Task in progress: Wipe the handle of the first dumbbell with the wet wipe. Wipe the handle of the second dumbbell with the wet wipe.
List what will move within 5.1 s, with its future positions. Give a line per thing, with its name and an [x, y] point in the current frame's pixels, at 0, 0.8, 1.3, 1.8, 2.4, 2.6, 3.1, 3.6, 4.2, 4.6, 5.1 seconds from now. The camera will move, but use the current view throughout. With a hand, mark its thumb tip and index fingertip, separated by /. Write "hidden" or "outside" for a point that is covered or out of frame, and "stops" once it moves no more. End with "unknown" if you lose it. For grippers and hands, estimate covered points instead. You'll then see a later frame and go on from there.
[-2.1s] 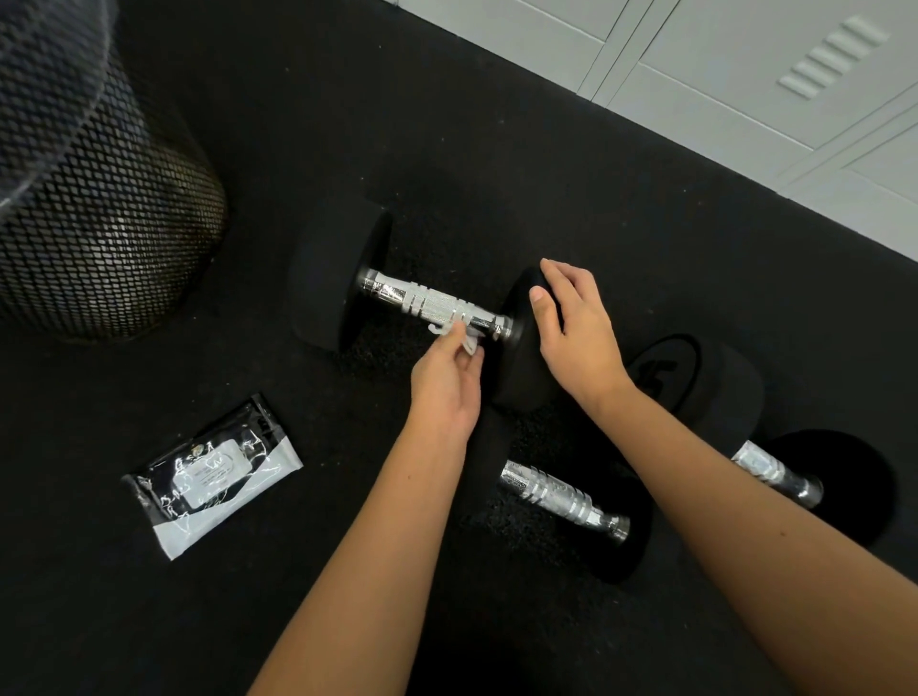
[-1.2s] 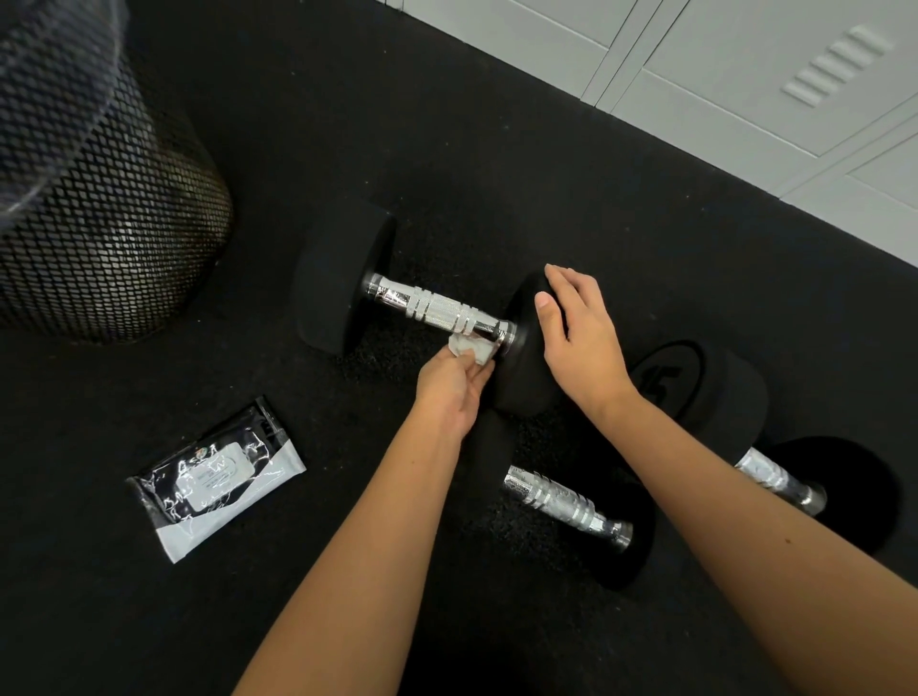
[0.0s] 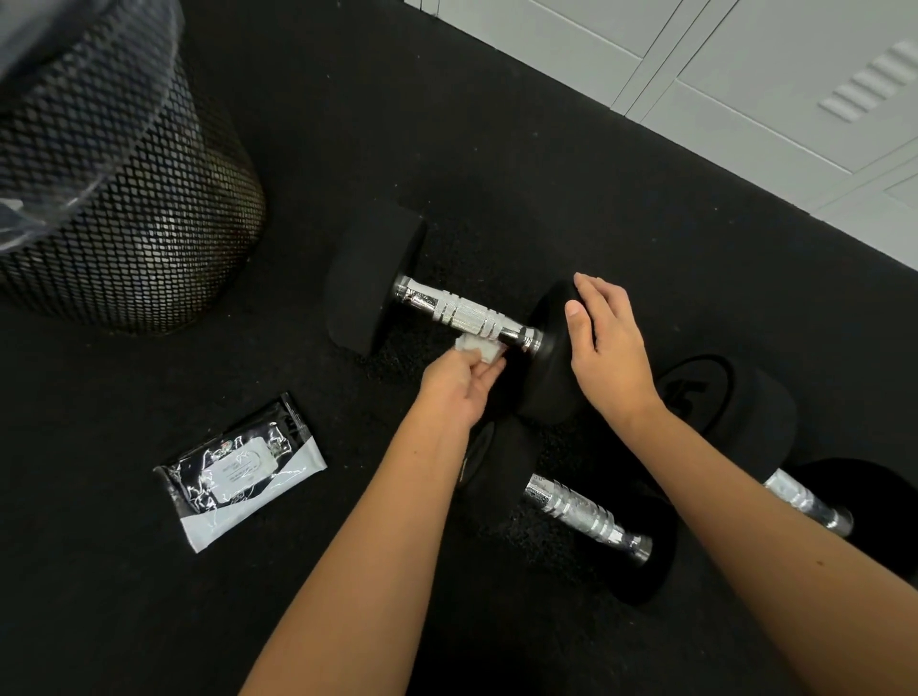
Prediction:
white wet wipe: [479, 347] [499, 348] [491, 347] [453, 335] [472, 330] [572, 360] [632, 444] [583, 457] [540, 467] [543, 468] [534, 459]
left hand: [480, 359]/[482, 341] [504, 357]/[505, 342] [500, 363]/[493, 347] [459, 350]/[456, 347] [467, 348]/[466, 321] [554, 369]/[566, 347] [590, 417]/[598, 429] [531, 444]/[511, 400] [525, 441]/[504, 399] stops
right hand: [574, 304]/[578, 274] [575, 299]/[580, 270] [576, 300]/[580, 271] [574, 300]/[580, 273] [584, 296]/[582, 276] [642, 317]/[607, 337] [650, 431]/[667, 459] [535, 495]/[525, 464] [570, 517]/[545, 460] [566, 501]/[549, 438] [540, 466]/[529, 468]

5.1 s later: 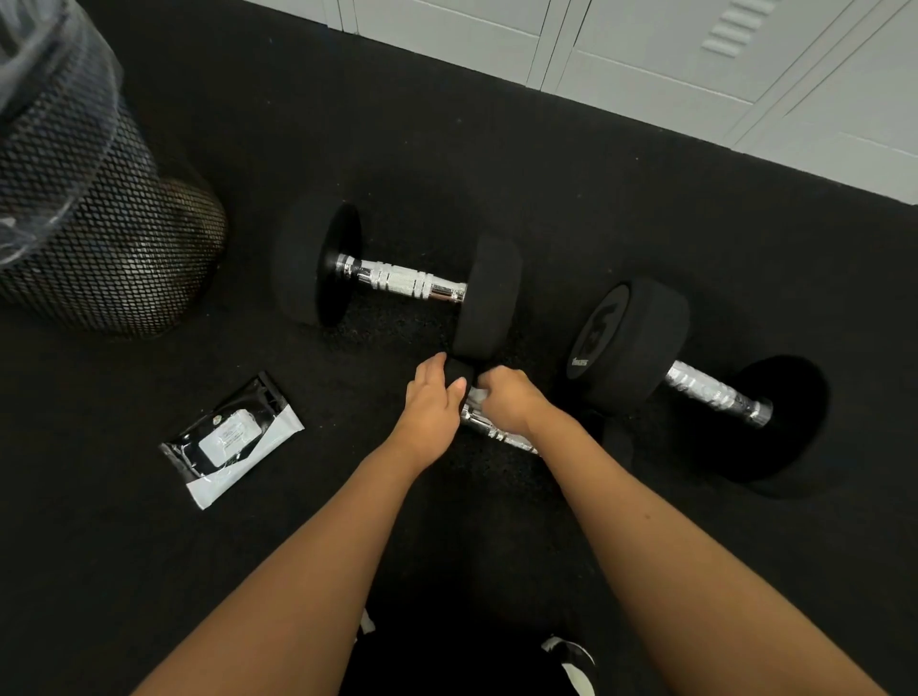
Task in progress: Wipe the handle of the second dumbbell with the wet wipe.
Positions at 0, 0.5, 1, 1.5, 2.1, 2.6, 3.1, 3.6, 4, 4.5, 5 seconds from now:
white wet wipe: [478, 395] [477, 399] [475, 433] [470, 405] [482, 418] [475, 398] [476, 405] [473, 432] [478, 435] [513, 378] [480, 436]
right hand: [482, 399]/[476, 405] [490, 407]/[473, 394] [504, 496]/[475, 442] [493, 457]/[474, 409] [515, 473]/[488, 420] [499, 416]/[477, 398] [488, 405]/[476, 400] [488, 475]/[469, 433] [474, 448]/[481, 441] [514, 393]/[508, 387] [480, 447]/[481, 434]

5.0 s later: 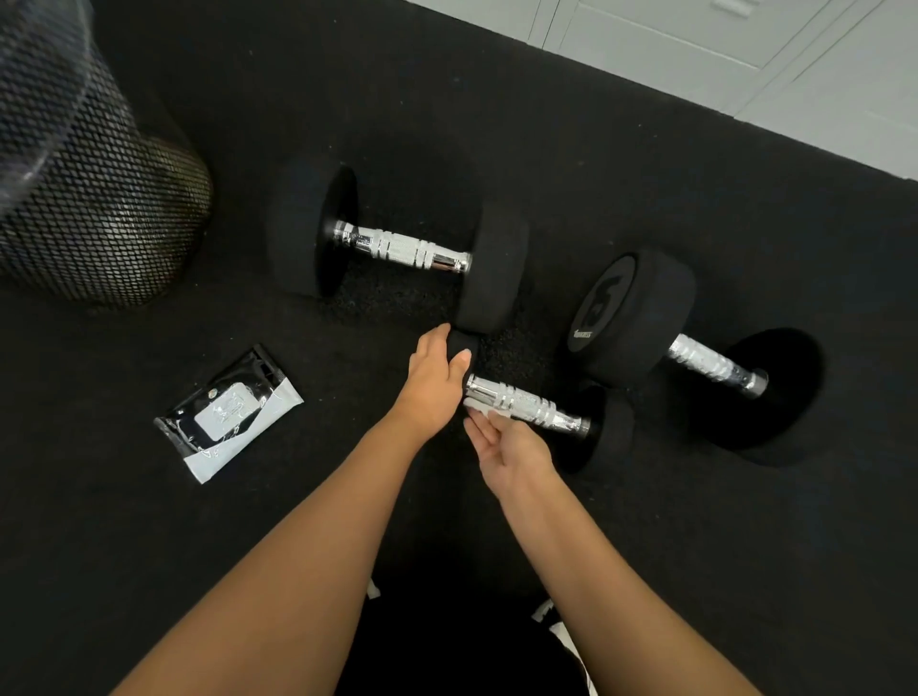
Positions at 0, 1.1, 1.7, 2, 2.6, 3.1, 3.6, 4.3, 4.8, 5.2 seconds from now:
white wet wipe: [483, 408] [485, 373] [479, 407] [480, 407] [550, 393] [544, 401] [542, 404] [542, 405] [542, 397] [551, 401]
left hand: [463, 349]/[446, 319] [464, 348]/[446, 316] [464, 349]/[446, 317] [464, 350]/[446, 319] [554, 378]/[554, 363] [549, 381]/[556, 377] [532, 412]/[541, 388] [526, 399]/[533, 397] [538, 384]/[540, 388] [548, 392]/[548, 393]
right hand: [484, 419]/[483, 406] [477, 396]/[475, 373] [478, 419]/[472, 397] [482, 421]/[472, 404] [566, 394]/[573, 386] [619, 412]/[614, 402] [590, 423]/[616, 388] [596, 421]/[626, 389] stops

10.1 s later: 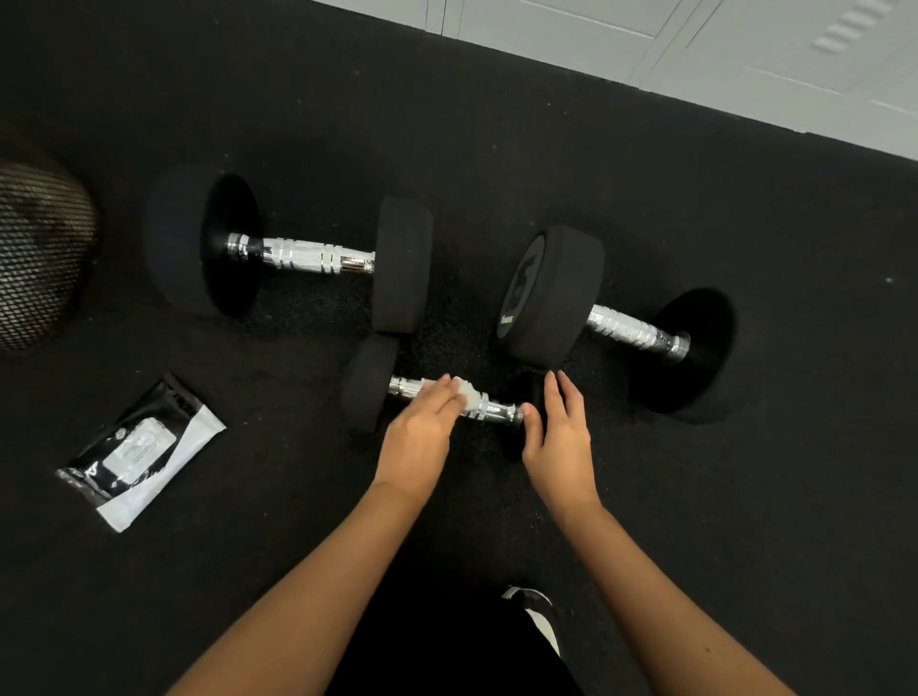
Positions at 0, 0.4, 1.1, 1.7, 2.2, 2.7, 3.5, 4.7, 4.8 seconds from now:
white wet wipe: [465, 392] [471, 391] [491, 401] [473, 414] [455, 411] [459, 408] [455, 416] [505, 409] [508, 403]
left hand: [442, 433]/[461, 402] [442, 424]/[458, 394] [461, 443]/[486, 416] [453, 437]/[470, 422] [442, 428]/[444, 418] [455, 420]/[454, 400] [464, 426]/[456, 416] [489, 412]/[492, 399] [499, 407]/[503, 393]
right hand: [526, 403]/[549, 367] [526, 403]/[548, 366] [525, 403]/[548, 368] [523, 403]/[546, 368] [527, 403]/[550, 367] [526, 404]/[551, 369] [524, 403]/[549, 367] [532, 380]/[525, 380] [511, 391]/[500, 392]

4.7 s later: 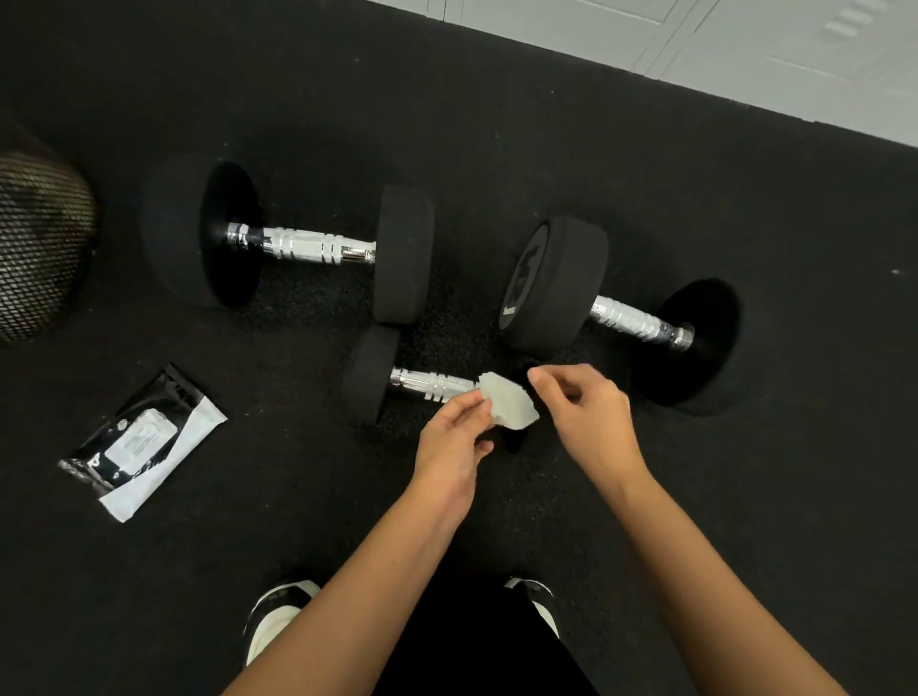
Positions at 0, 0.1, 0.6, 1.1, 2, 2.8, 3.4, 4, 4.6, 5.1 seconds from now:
white wet wipe: [508, 400] [511, 394] [487, 371] [481, 387] [487, 389] [486, 398] [485, 382] [484, 424] [476, 416] [491, 417]
left hand: [491, 403]/[494, 390] [501, 398]/[505, 384] [460, 386]/[459, 352] [453, 381]/[458, 356] [444, 400]/[451, 359] [398, 371]/[414, 345] stops
right hand: [535, 371]/[528, 371] [514, 382]/[502, 383] [514, 400]/[505, 381] [512, 403]/[500, 393] [520, 411]/[509, 383] [527, 426]/[506, 416] [510, 383]/[496, 375] [502, 434]/[489, 419] [478, 425]/[478, 419] [492, 424]/[493, 403]

